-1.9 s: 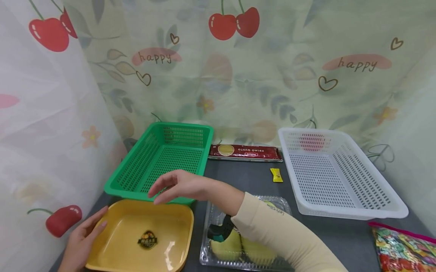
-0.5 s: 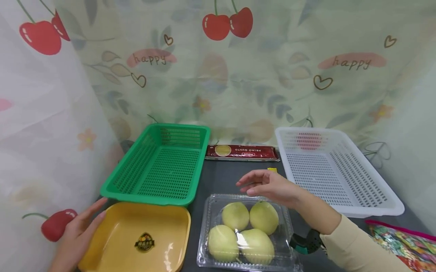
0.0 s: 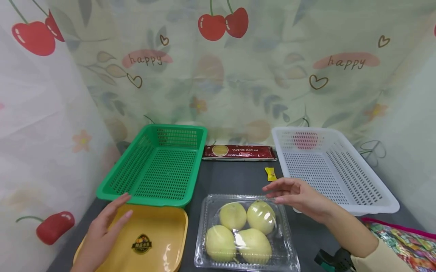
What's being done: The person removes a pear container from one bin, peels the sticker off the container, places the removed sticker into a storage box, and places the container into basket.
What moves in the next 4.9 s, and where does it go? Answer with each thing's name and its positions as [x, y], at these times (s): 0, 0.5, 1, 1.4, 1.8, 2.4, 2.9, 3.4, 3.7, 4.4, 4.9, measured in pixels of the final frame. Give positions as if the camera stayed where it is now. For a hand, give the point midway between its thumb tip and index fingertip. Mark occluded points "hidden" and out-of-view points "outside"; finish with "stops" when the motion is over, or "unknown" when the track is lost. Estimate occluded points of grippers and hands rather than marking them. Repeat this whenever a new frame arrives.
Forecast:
left hand: [135, 200] [166, 202] [191, 205] [205, 212] [210, 215] [215, 219] stops
right hand: [270, 191] [285, 198] [291, 206] [292, 210] [290, 212] [285, 212] [281, 210] [278, 212] [274, 213] stops

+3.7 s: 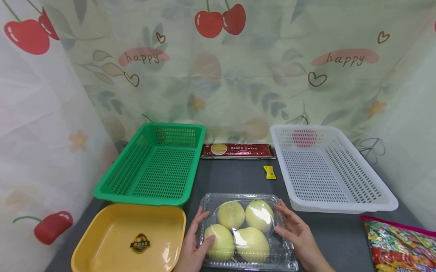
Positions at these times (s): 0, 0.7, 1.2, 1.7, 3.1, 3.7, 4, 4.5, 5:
clear plastic container of pears: [244, 230] [244, 231] [244, 232] [244, 232] [243, 230] [242, 223] [239, 218] [230, 207] [217, 192]
left hand: [213, 219] [213, 219] [214, 220] [214, 221] [211, 217] [207, 211] [203, 206] [194, 195] [181, 180]
right hand: [273, 211] [271, 212] [272, 211] [273, 211] [274, 208] [274, 200] [271, 196] [263, 185] [251, 173]

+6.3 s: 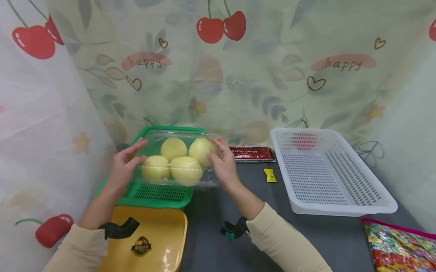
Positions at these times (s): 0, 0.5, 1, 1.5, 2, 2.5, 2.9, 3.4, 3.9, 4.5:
clear plastic container of pears: [179, 160] [165, 154] [159, 154] [157, 159] [158, 162] [159, 163] [159, 162] [160, 162] [160, 163] [162, 165]
left hand: [150, 147] [140, 141] [135, 142] [135, 144] [136, 148] stops
right hand: [210, 145] [195, 141] [187, 142] [185, 147] [183, 148] [184, 146] [181, 147] [178, 151] [177, 154] unknown

